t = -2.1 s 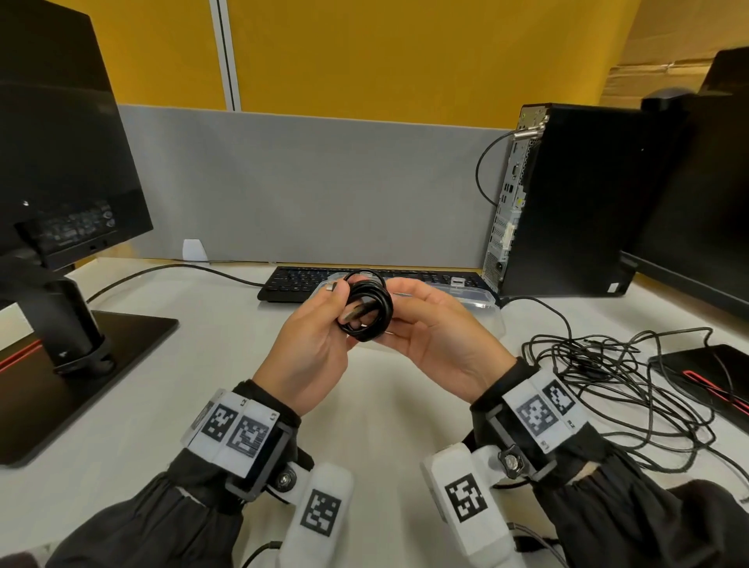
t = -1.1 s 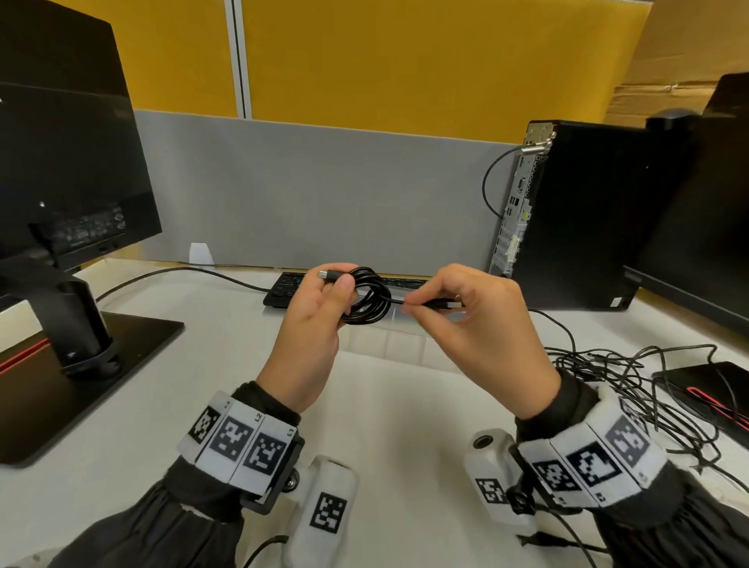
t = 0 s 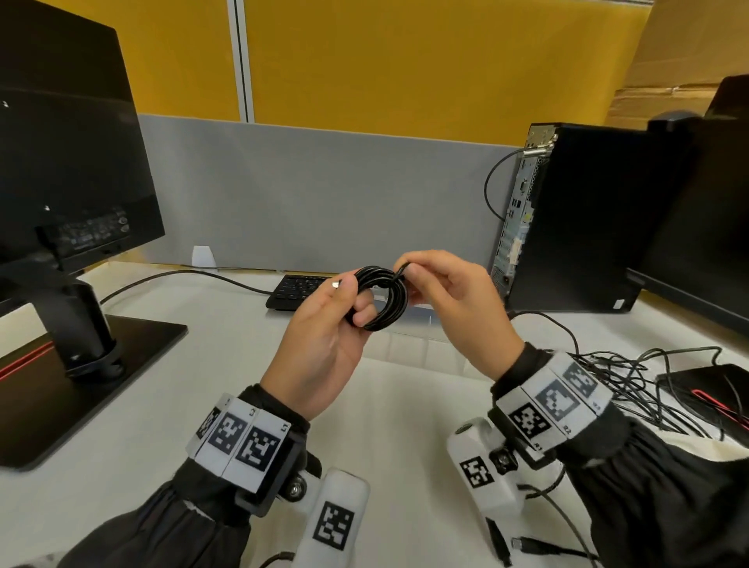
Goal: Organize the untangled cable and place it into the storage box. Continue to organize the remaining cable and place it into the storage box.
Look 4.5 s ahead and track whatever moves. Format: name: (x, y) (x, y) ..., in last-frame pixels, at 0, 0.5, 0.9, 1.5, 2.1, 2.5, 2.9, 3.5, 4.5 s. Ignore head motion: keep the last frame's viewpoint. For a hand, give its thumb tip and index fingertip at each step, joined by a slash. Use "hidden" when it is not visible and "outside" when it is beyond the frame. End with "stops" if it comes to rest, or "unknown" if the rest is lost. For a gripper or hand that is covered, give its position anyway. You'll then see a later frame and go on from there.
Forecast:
black cable: (378, 297) (376, 299) (384, 293) (377, 295) (379, 327) (375, 333) (365, 278) (339, 328) (342, 335)
left hand: (353, 272)/(380, 275) (375, 291)/(388, 276) (375, 294)/(384, 274) (377, 284)/(378, 272) (403, 344)/(415, 317) (389, 351)/(402, 326) (331, 280)/(325, 268) (322, 320)/(325, 301) (328, 295)/(330, 279)
right hand: (408, 266)/(391, 272) (401, 265)/(386, 266) (407, 262)/(392, 263) (389, 270)/(389, 277) (380, 302)/(374, 310) (379, 310)/(372, 327) (364, 262)/(374, 275) (340, 315)/(348, 305) (512, 476)/(479, 437)

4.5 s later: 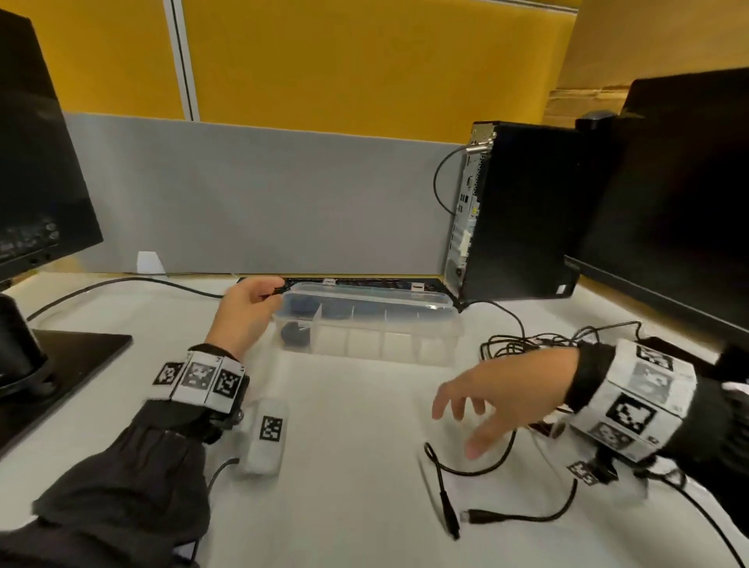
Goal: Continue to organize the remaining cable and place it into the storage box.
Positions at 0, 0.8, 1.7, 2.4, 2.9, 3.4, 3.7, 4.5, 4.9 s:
black cable: (474, 471) (407, 253) (438, 246) (413, 234) (438, 230) (377, 354) (353, 359) (355, 244) (295, 340)
left hand: (280, 295)/(282, 279) (331, 223)/(316, 235) (451, 240)/(467, 262) (220, 231)/(233, 246) (214, 259)/(229, 279) (286, 274)/(295, 305) (332, 289)/(353, 314) (293, 255)/(301, 290) (283, 259)/(303, 241)
right hand: (459, 454)/(430, 421) (495, 287)/(507, 311) (461, 244)/(475, 250) (600, 260)/(591, 274) (681, 162)/(656, 174) (509, 318)/(497, 261) (333, 332)/(341, 333) (415, 240)/(413, 267) (308, 369)/(304, 366)

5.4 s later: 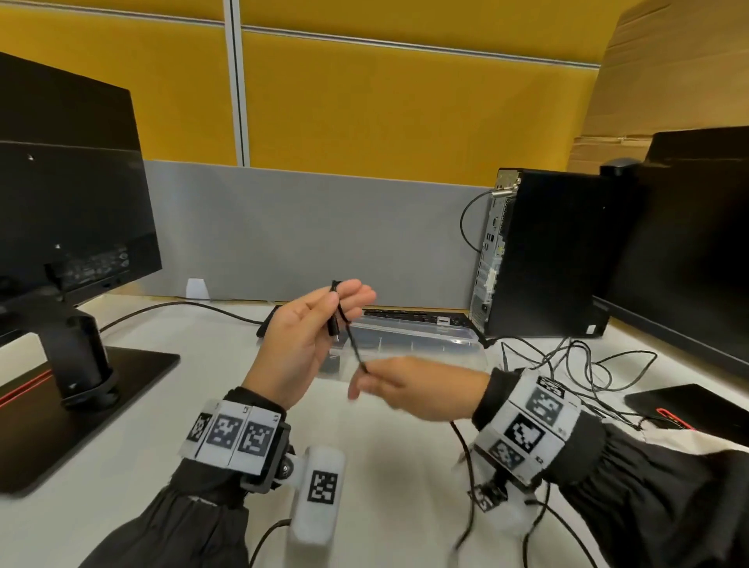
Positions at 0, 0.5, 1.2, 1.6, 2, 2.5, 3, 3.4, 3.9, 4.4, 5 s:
black cable: (349, 334) (339, 312) (357, 341) (313, 298) (337, 237) (408, 259) (406, 251) (391, 296) (383, 294) (310, 304) (363, 342)
left hand: (332, 294)/(359, 285) (326, 288)/(361, 303) (356, 332)/(327, 338) (221, 265)/(215, 299) (239, 274)/(249, 300) (469, 339)/(466, 372) (501, 334)/(510, 361) (408, 349)/(400, 369) (364, 332)/(342, 369) (302, 286)/(325, 280) (369, 313)/(390, 359)
right hand: (355, 381)/(349, 396) (368, 336)/(361, 359) (383, 376)/(395, 394) (407, 366)/(439, 383) (421, 299)/(424, 309) (429, 248)/(425, 277) (483, 214)/(442, 259) (478, 218)/(412, 273) (447, 270)/(468, 309) (351, 380)/(364, 400) (384, 283)/(384, 297)

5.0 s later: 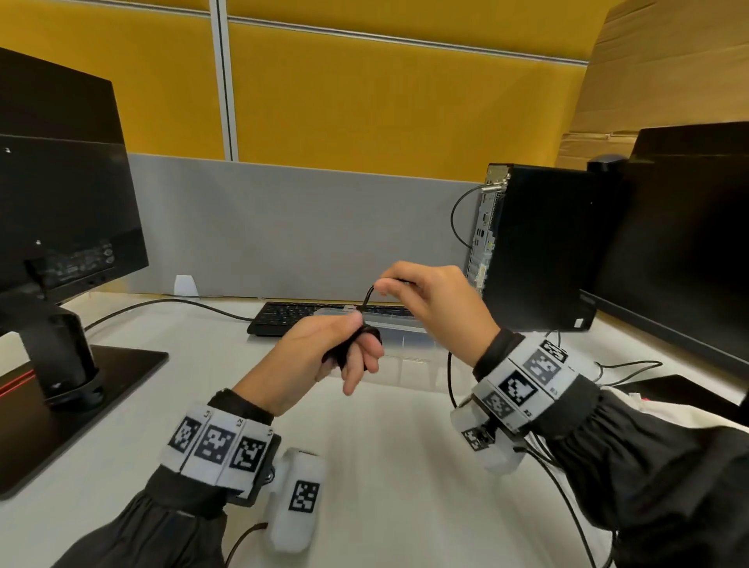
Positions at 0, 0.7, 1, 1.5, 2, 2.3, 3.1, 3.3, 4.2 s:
black cable: (355, 337) (335, 342) (327, 306) (355, 337) (333, 338) (343, 327) (318, 299) (285, 289) (304, 297)
left hand: (361, 307)/(381, 353) (345, 289)/(366, 346) (315, 279)/(341, 299) (347, 295)/(372, 336) (337, 298)/(364, 336) (341, 282)/(345, 326) (307, 274)/(335, 292) (265, 261)/(297, 258) (280, 262)/(328, 275)
right hand: (375, 278)/(375, 292) (371, 281)/(379, 305) (364, 362)/(359, 378) (366, 287)/(377, 307) (351, 327)/(361, 335) (361, 295)/(385, 301) (366, 332)/(375, 345) (349, 386)/(362, 384) (336, 415)/(370, 419)

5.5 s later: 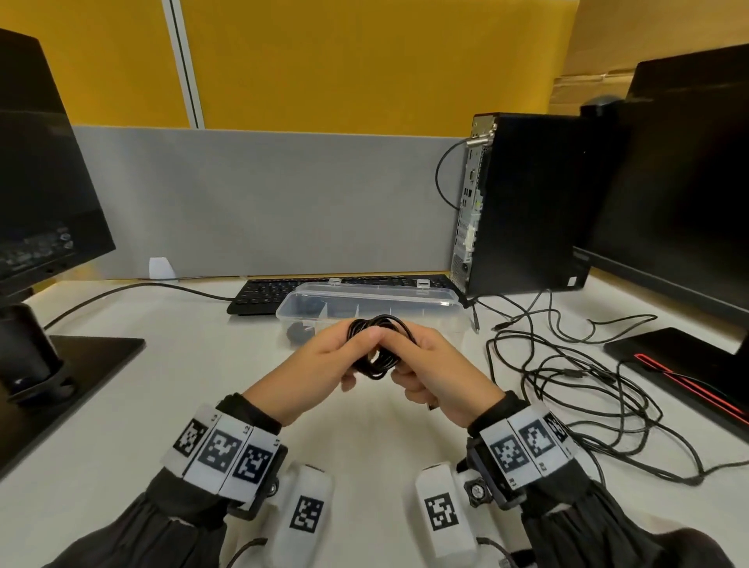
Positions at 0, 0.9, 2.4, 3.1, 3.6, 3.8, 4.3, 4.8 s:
black cable: (378, 345) (380, 336) (353, 318) (354, 305) (346, 298) (354, 304) (356, 306) (362, 310)
left hand: (381, 327)/(384, 348) (369, 314)/(366, 346) (345, 298)/(348, 318) (339, 285)/(345, 314) (334, 286)/(346, 295) (339, 291)/(355, 298) (341, 292)/(359, 296) (358, 309)/(361, 300)
right hand: (376, 328)/(364, 342) (400, 315)/(380, 310) (404, 326)/(378, 323) (403, 273)/(394, 276) (379, 275)/(357, 277) (378, 273)/(361, 272) (369, 277)/(348, 278) (374, 279)/(359, 277)

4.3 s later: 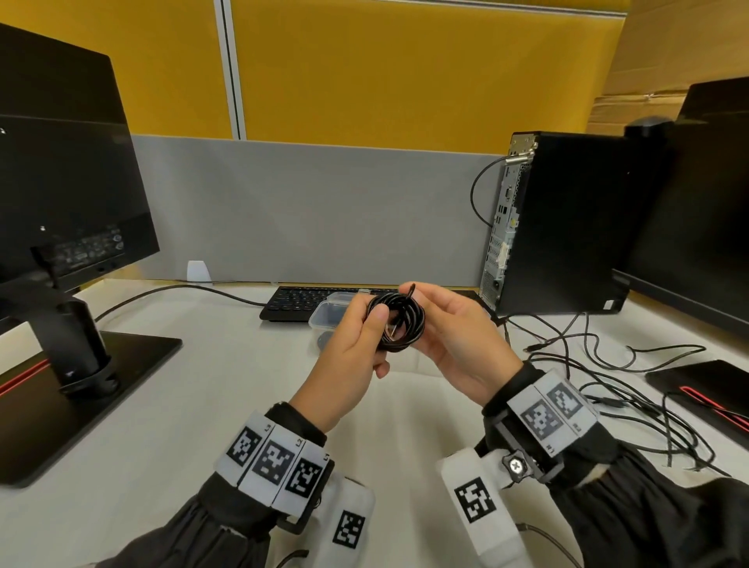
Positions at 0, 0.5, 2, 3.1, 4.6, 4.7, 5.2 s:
black cable: (396, 321) (401, 325) (378, 337) (374, 300) (369, 343) stops
black cable: (620, 392) (620, 392) (620, 392) (620, 392) (620, 392) (620, 392) (632, 441)
left hand: (383, 306)/(399, 311) (397, 324)/(401, 315) (412, 350)/(416, 321) (322, 313)/(314, 300) (324, 331)/(322, 314) (325, 324)/(326, 312) (543, 350)/(519, 368)
right hand: (409, 292)/(389, 292) (414, 294)/(400, 292) (394, 320)/(372, 324) (373, 283)/(379, 290) (533, 421)/(519, 405) (589, 443)/(556, 424) (519, 368)/(508, 364)

